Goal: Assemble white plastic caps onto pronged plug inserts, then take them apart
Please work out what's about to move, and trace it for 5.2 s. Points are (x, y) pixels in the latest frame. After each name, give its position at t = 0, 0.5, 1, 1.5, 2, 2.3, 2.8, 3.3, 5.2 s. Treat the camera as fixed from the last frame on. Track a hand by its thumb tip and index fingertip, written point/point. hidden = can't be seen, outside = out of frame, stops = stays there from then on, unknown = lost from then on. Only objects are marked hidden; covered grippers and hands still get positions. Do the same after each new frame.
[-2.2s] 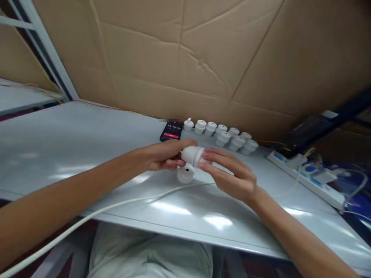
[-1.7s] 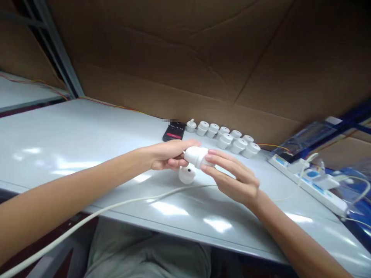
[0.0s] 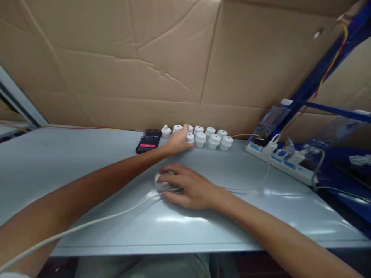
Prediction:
white plastic cap: (161, 181) (172, 175) (177, 160) (174, 160) (173, 163) (173, 163) (175, 165) (176, 164) (182, 164)
white pronged plug insert: (166, 132) (168, 131) (168, 138) (162, 163) (160, 163) (159, 164) (163, 163) (163, 162) (169, 165)
left hand: (194, 146)/(190, 131) (174, 132)/(169, 125) (171, 145)/(171, 133) (166, 174)/(169, 162) (163, 172)/(164, 161) (164, 153)/(162, 171) (163, 174)/(168, 159) (166, 165)/(166, 162) (165, 173)/(170, 169)
right hand: (165, 196)/(158, 189) (172, 183)/(168, 179) (175, 165)/(175, 156) (172, 166)/(173, 151) (173, 173)/(169, 158) (176, 171)/(166, 166) (170, 159)/(170, 166) (167, 176)/(170, 161) (178, 149)/(173, 163)

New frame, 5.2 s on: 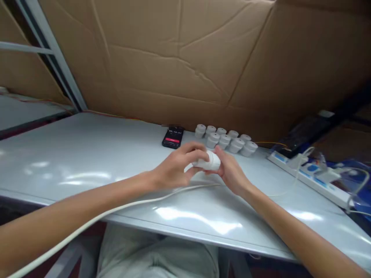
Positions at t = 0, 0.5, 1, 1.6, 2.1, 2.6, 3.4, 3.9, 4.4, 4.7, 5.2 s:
white plastic cap: (213, 161) (206, 157) (201, 162) (206, 161) (212, 155) (201, 161) (204, 160) (203, 161) (206, 159) (212, 158) (212, 162)
white pronged plug insert: (201, 160) (195, 154) (189, 161) (194, 158) (199, 152) (190, 159) (192, 156) (193, 157) (195, 156) (198, 155) (198, 160)
left hand: (202, 167)/(208, 164) (205, 161)/(200, 154) (200, 147)/(195, 164) (205, 149)/(199, 155) (209, 156)/(199, 156) (197, 142)/(193, 168) (200, 142)/(194, 160) (202, 145)/(195, 163) (206, 167)/(201, 156) (207, 165)/(202, 153) (205, 172)/(202, 157)
right hand: (215, 146)/(204, 159) (204, 167)/(209, 152) (211, 171)/(201, 171) (202, 167)/(207, 154) (207, 166)/(214, 149) (208, 168)/(204, 169) (201, 170)/(210, 155) (201, 170)/(208, 156) (210, 155)/(207, 156) (220, 147)/(207, 146) (214, 148)/(205, 161)

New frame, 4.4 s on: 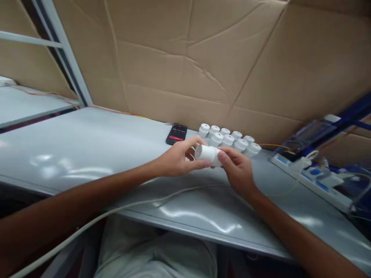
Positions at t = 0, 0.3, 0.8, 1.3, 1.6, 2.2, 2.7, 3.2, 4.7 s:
white plastic cap: (214, 157) (219, 156) (219, 159) (217, 162) (215, 156) (211, 158) (212, 135) (214, 136) (209, 135)
white pronged plug insert: (202, 154) (204, 153) (204, 157) (203, 159) (202, 155) (205, 163) (208, 150) (210, 141) (206, 141)
left hand: (212, 165)/(206, 154) (212, 163)/(207, 152) (210, 170)/(207, 155) (213, 170)/(205, 156) (213, 160)/(198, 157) (209, 170)/(211, 157) (209, 142)/(210, 131) (213, 143)/(211, 129) (205, 183)/(200, 158)
right hand: (216, 154)/(212, 155) (225, 146)/(212, 145) (219, 147)/(209, 160) (217, 149)/(213, 149) (209, 165)/(211, 152) (208, 166)/(213, 156) (219, 152)/(220, 147) (217, 155)/(217, 146) (202, 186)/(199, 155)

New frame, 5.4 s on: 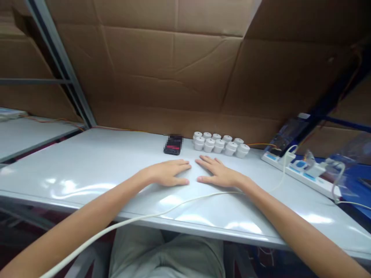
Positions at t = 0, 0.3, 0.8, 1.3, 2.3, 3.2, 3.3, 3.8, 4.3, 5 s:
white plastic cap: (199, 141) (199, 141) (199, 141) (199, 141) (202, 141) (199, 159) (203, 163) (209, 162) (200, 159) (202, 163)
white pronged plug insert: (198, 148) (198, 148) (198, 148) (198, 148) (200, 147) (196, 164) (200, 169) (196, 164) (192, 158) (190, 136)
left hand: (189, 183)/(190, 166) (190, 183)/(191, 167) (190, 183)/(191, 167) (194, 182)/(196, 171) (201, 148)/(202, 137) (200, 169)/(203, 157) (201, 174)/(209, 161) (208, 166)/(206, 159) (197, 147)/(195, 158) (191, 141)/(189, 133)

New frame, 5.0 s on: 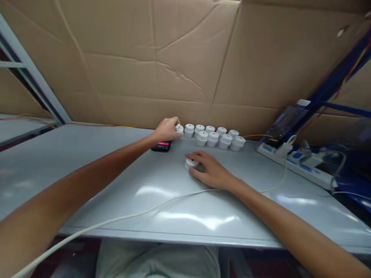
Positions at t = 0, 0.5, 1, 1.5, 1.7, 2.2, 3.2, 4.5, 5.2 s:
white plastic cap: (203, 136) (203, 136) (203, 136) (203, 136) (203, 136) (203, 136) (203, 136) (221, 146) (220, 147)
white pronged plug insert: (201, 143) (201, 143) (201, 143) (201, 143) (201, 143) (201, 143) (201, 143) hidden (192, 126)
white plastic cap: (191, 162) (191, 163) (197, 165) (218, 174) stops
white plastic cap: (190, 127) (190, 127) (190, 128) (198, 154) (201, 149) (202, 151) (209, 162) stops
white pronged plug insert: (188, 134) (188, 134) (189, 135) (193, 157) (195, 150) hidden (178, 135) (185, 136) (185, 136)
left hand: (180, 136)/(179, 127) (182, 134)/(178, 125) (192, 134)/(189, 127) (196, 161)/(206, 151) (199, 159)/(209, 142) (208, 155)/(201, 143) (179, 139)/(175, 133) (216, 148)/(222, 145) (194, 133)/(188, 121)
right hand: (192, 170)/(183, 159) (192, 171)/(184, 159) (191, 166)/(189, 164) (197, 151)/(203, 152) (199, 149)/(204, 147) (206, 140)/(200, 148) (197, 180)/(190, 160) (214, 130)/(214, 143) (217, 152)/(211, 148)

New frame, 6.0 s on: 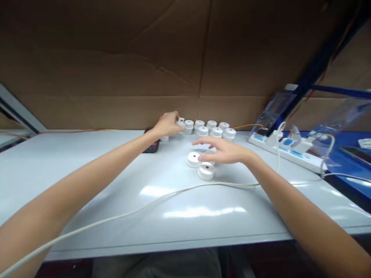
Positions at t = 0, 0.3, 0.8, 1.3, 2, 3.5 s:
white plastic cap: (188, 124) (188, 124) (189, 124) (197, 132) (209, 130) (200, 152)
white pronged plug insert: (188, 131) (188, 131) (188, 131) (192, 137) (198, 131) hidden
left hand: (182, 128)/(179, 122) (178, 130)/(175, 124) (188, 131)/(188, 119) (194, 143)/(198, 132) unknown
right hand: (198, 158)/(192, 147) (198, 180)/(185, 158) (197, 178)/(186, 157) (194, 140)/(198, 130) (205, 126)/(204, 129) (201, 141)/(201, 136)

